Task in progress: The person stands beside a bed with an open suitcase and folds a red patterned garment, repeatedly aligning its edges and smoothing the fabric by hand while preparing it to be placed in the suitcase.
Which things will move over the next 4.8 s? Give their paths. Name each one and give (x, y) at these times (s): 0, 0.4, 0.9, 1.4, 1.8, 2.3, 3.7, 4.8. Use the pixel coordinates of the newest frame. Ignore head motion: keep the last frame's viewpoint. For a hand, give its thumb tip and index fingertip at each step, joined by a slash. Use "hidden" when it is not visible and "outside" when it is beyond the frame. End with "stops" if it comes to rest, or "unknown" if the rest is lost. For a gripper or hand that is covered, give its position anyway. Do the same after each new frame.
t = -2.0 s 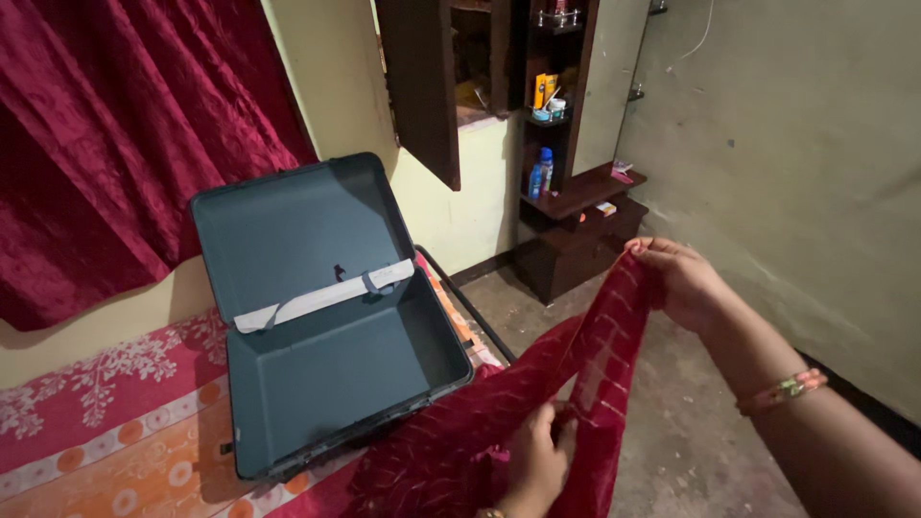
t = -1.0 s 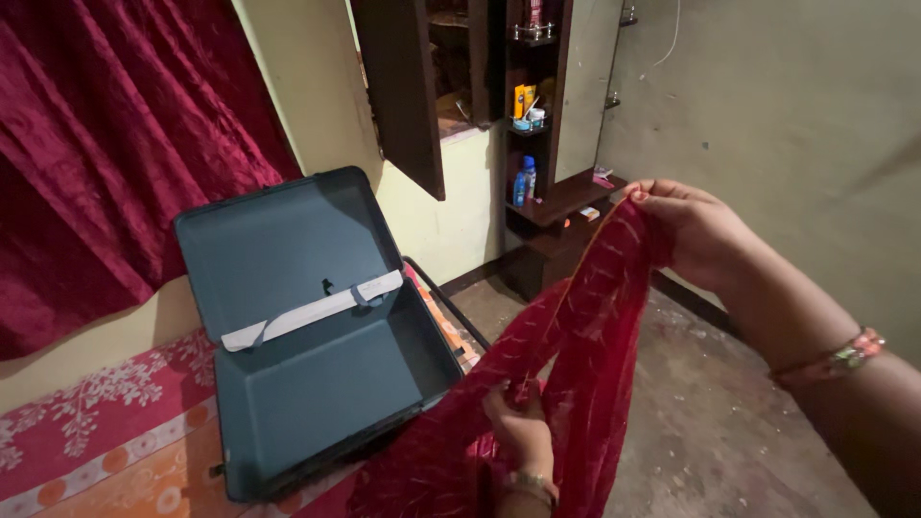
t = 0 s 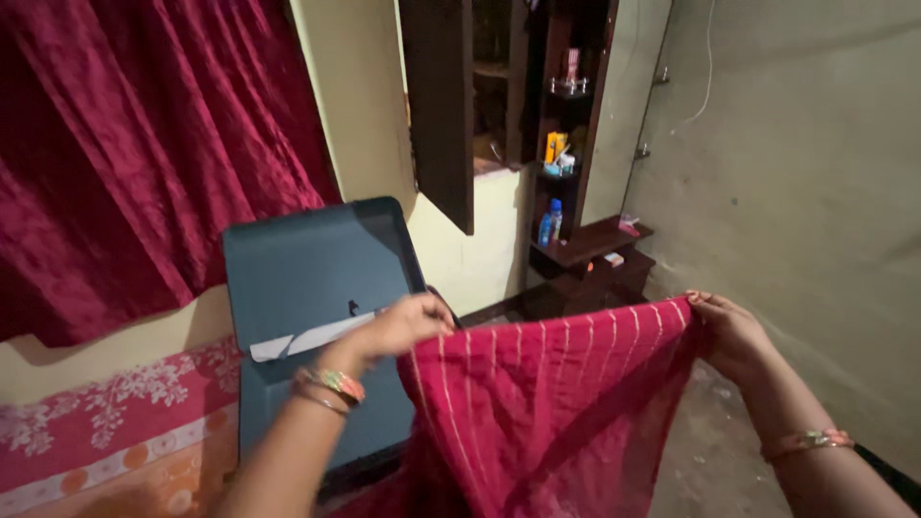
red striped sheer garment: (547, 410) (524, 386) (534, 429) (536, 455) (541, 454) (568, 445) (639, 446) (544, 446)
left hand: (448, 327)/(453, 323) (442, 281)/(434, 271) (445, 373)/(435, 364) (449, 382)/(438, 378) (444, 372)/(435, 364) (482, 369)/(478, 363) (529, 365)/(524, 359) (467, 392)/(456, 371)
right hand: (697, 295)/(684, 291) (699, 287)/(690, 284) (691, 332)/(676, 332) (694, 350)/(684, 346) (703, 359)/(692, 357) (757, 374)/(743, 370) (829, 393)/(817, 383) (658, 390)/(650, 375)

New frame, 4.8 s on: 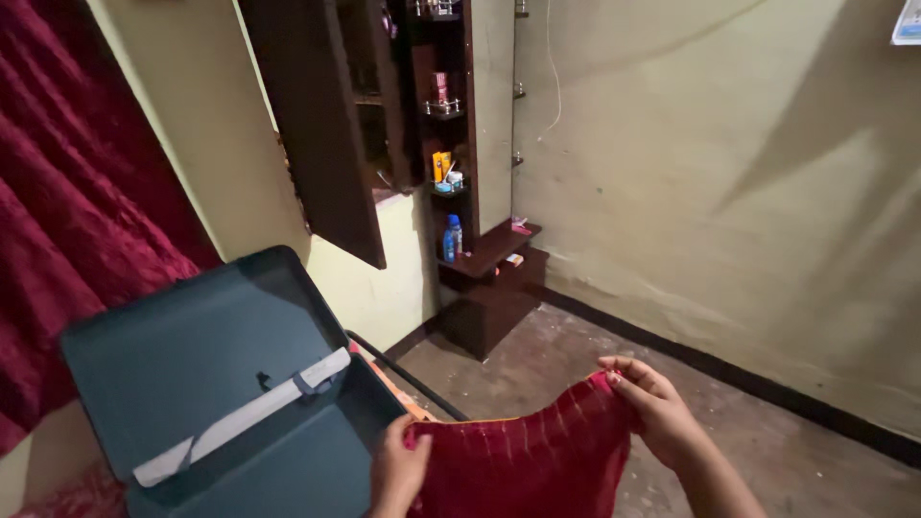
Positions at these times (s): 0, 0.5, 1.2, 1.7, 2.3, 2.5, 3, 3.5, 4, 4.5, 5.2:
red striped sheer garment: (525, 463) outside outside outside outside outside outside outside outside outside outside
left hand: (428, 433)/(409, 414) (677, 444)/(665, 429) (578, 458)/(580, 455) (460, 459)/(464, 458) (529, 488)/(529, 482) (589, 505)/(582, 494) (663, 504)/(651, 499) (628, 464)/(615, 463) (621, 464)/(619, 460) (603, 469)/(574, 455) (538, 451)/(534, 434)
right hand: (615, 375)/(602, 362) (684, 444)/(668, 421) (661, 456)/(646, 430) (489, 485)/(487, 447) (547, 492)/(543, 481) (606, 499)/(604, 491) (689, 503)/(683, 483) (633, 464)/(634, 429) (631, 484)/(612, 451) (615, 466)/(596, 472) (599, 362)/(585, 375)

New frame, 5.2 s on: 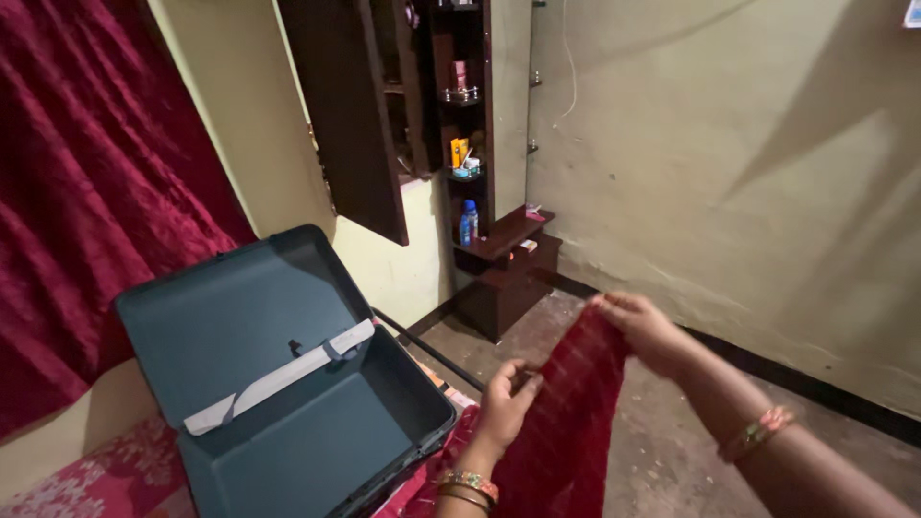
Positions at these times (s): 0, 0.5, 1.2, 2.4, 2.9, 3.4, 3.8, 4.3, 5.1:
red striped sheer garment: (561, 432) (572, 392) (615, 409) (620, 478) (639, 470) (664, 505) (578, 475) (479, 430) (506, 436)
left hand: (543, 377)/(540, 364) (534, 379)/(529, 360) (634, 450)/(618, 440) (637, 510)/(625, 490) (659, 505)/(652, 494) (576, 456)/(580, 449) (452, 400)/(459, 399) (345, 380)/(345, 378) (415, 361)/(418, 362)
right hand: (598, 300)/(586, 313) (643, 230)/(627, 247) (707, 255)/(691, 270) (845, 323)/(822, 333) (883, 308)/(860, 322) (906, 364)/(884, 375) (734, 398)/(716, 403) (606, 350)/(599, 364) (668, 360)/(654, 371)

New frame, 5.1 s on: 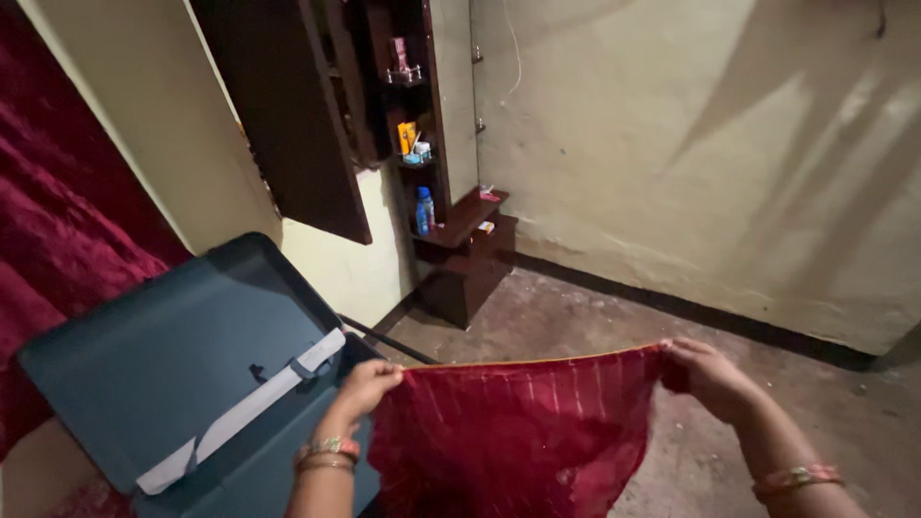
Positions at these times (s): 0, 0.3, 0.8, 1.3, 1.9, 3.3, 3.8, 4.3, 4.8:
red striped sheer garment: (511, 439) (548, 442) (602, 470) (633, 505) (558, 500) (595, 476) (554, 441) (560, 416) (579, 409)
left hand: (401, 373)/(404, 373) (443, 355)/(445, 360) (531, 367)/(525, 364) (668, 417)/(659, 409) (672, 427)/(659, 404) (560, 412)/(545, 403) (578, 468)/(585, 438) (561, 413)/(531, 398) (575, 410)/(550, 395)
right hand: (663, 339)/(649, 351) (719, 336)/(702, 346) (751, 394)/(743, 386) (708, 425)/(696, 400) (690, 411)/(678, 411) (628, 338)/(616, 343) (606, 273)/(594, 276) (604, 276)/(589, 282) (637, 267)/(620, 273)

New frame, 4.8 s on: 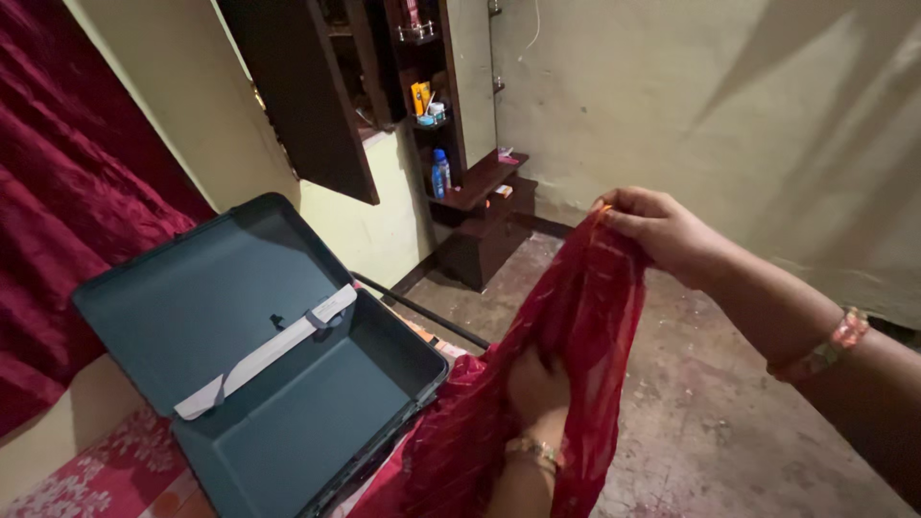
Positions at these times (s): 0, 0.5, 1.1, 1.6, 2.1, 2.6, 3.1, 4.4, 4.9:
red striped sheer garment: (554, 353) (557, 362) (550, 346) (576, 343) (659, 357) (901, 335) (915, 381) (767, 337) (758, 336)
left hand: (558, 359)/(536, 345) (531, 397)/(528, 390) (547, 376)/(536, 368) (570, 376)/(548, 365) (618, 390)/(614, 380) (907, 190)/(890, 196) (759, 282)/(762, 290) (711, 385)/(694, 371) (725, 395)/(708, 382)
right hand: (605, 211)/(591, 219) (623, 173)/(613, 182) (609, 147)/(595, 151) (648, 154)/(629, 159) (878, 181)/(860, 173) outside outside (870, 127)/(848, 129) (866, 116)/(843, 118)

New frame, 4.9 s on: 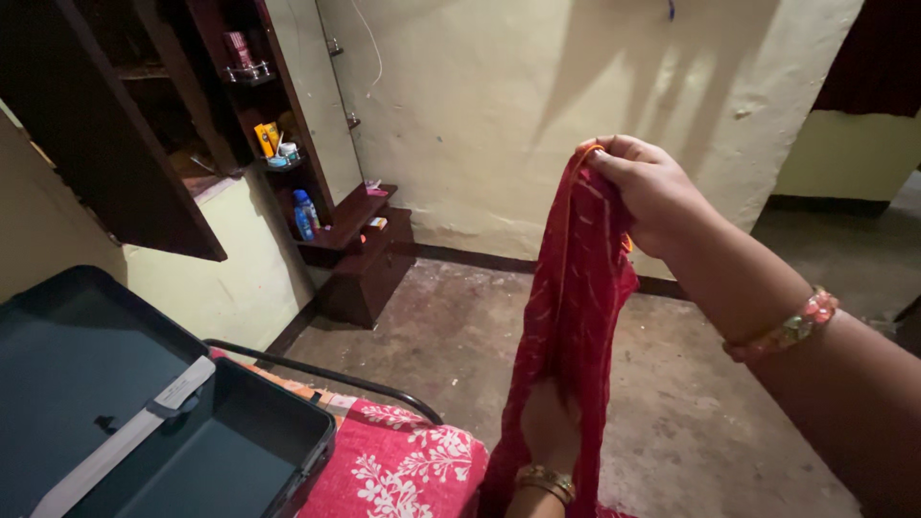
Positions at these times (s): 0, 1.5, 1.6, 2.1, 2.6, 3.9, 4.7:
red striped sheer garment: (573, 338) (329, 391) (319, 401) (337, 446) (402, 462) (424, 419) (319, 441)
left hand: (570, 392)/(557, 383) (124, 378)/(130, 367) (136, 399)/(136, 388) (185, 425)/(203, 423) (273, 397)/(275, 399) (391, 504)/(389, 489) (298, 346)/(289, 331)
right hand: (594, 151)/(581, 153) (423, 231)/(425, 227) (415, 237)/(422, 231) (434, 296)/(436, 296) (509, 331)/(507, 330) (378, 325)/(364, 312) (283, 337)/(283, 333)

